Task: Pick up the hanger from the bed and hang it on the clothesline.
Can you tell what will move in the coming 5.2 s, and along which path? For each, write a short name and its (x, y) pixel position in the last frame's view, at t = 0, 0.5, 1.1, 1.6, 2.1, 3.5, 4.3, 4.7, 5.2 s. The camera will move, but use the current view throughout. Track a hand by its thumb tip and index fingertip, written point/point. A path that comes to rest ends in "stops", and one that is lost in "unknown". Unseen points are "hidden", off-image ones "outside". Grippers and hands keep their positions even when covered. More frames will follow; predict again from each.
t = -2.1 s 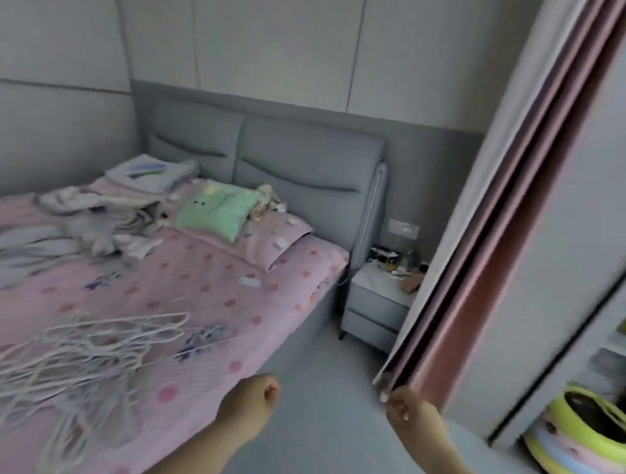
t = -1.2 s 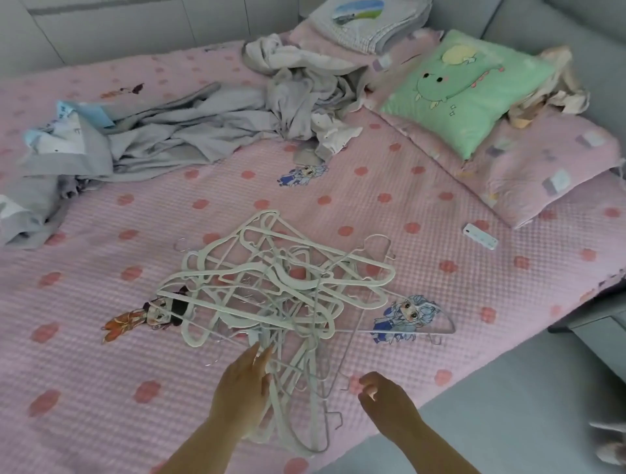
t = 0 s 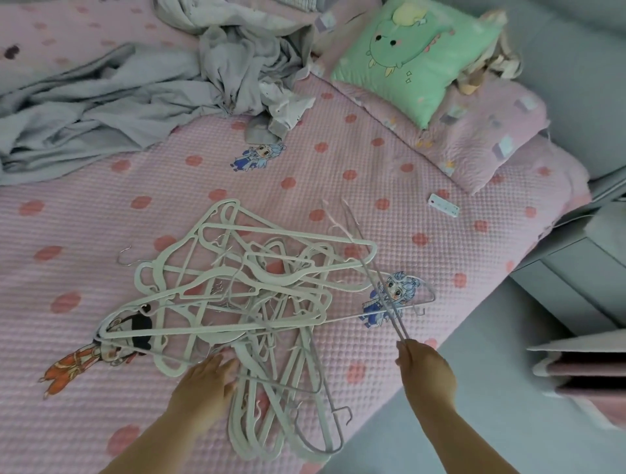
thin gray wire hanger: (370, 279) (426, 265) outside hidden hidden hidden hidden hidden hidden
left hand: (239, 371)/(244, 345) (326, 306)/(325, 303) outside unknown
right hand: (399, 338)/(396, 353) (515, 326)/(497, 336) outside unknown

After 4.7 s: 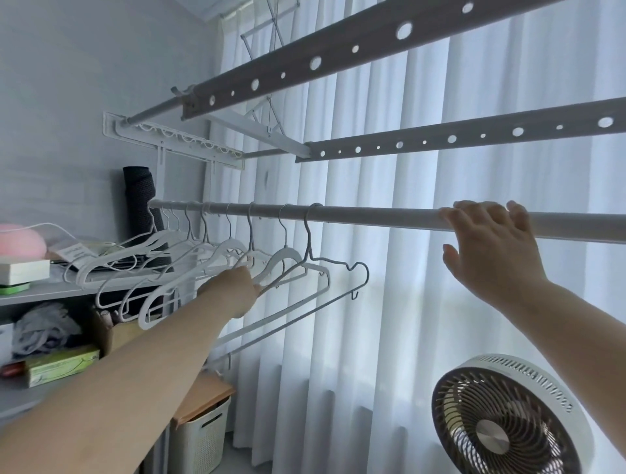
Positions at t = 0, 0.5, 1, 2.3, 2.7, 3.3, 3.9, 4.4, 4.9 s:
thin gray wire hanger: (298, 295) (311, 297) stops
left hand: (254, 279)/(244, 273) (240, 275)/(235, 279) (132, 287)/(144, 291) unknown
right hand: (453, 245)/(449, 212) (434, 251)/(435, 216) (267, 231)/(263, 218) unknown

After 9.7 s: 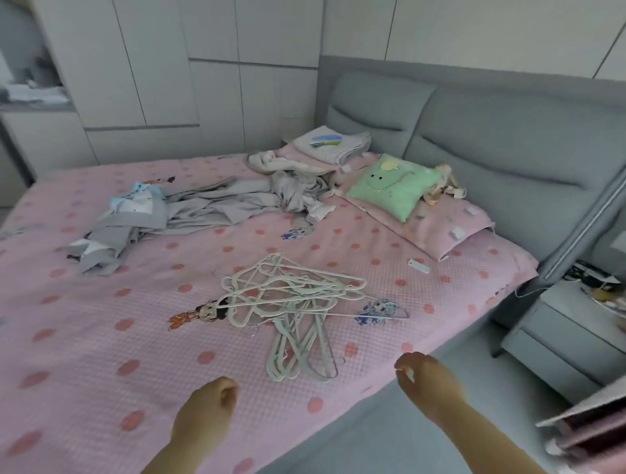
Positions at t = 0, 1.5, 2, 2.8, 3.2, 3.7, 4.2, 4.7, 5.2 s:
white plastic hanger with metal hook: (284, 298) (272, 270) (280, 221) (563, 334) hidden hidden hidden hidden hidden
left hand: (235, 383)/(242, 388) (223, 328)/(222, 322) (274, 266)/(275, 233) (502, 302)/(478, 318) unknown
right hand: (399, 361)/(392, 357) (312, 290)/(312, 296) (339, 238)/(343, 246) outside unknown

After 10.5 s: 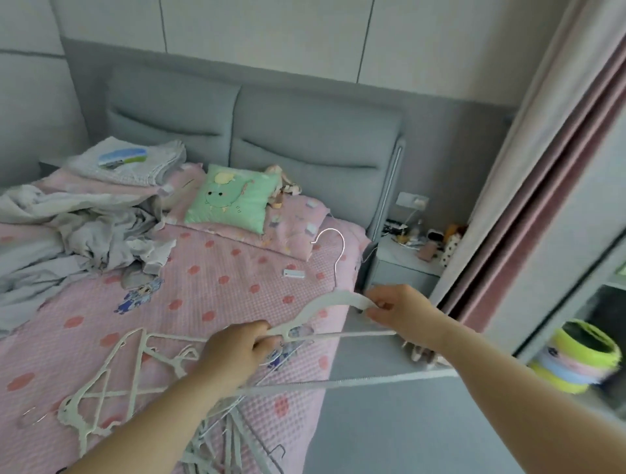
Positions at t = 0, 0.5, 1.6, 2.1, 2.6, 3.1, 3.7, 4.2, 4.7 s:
white plastic hanger with metal hook: (337, 340) outside hidden hidden hidden hidden hidden hidden hidden
left hand: (278, 328)/(271, 335) outside unknown
right hand: (362, 310)/(360, 319) outside unknown

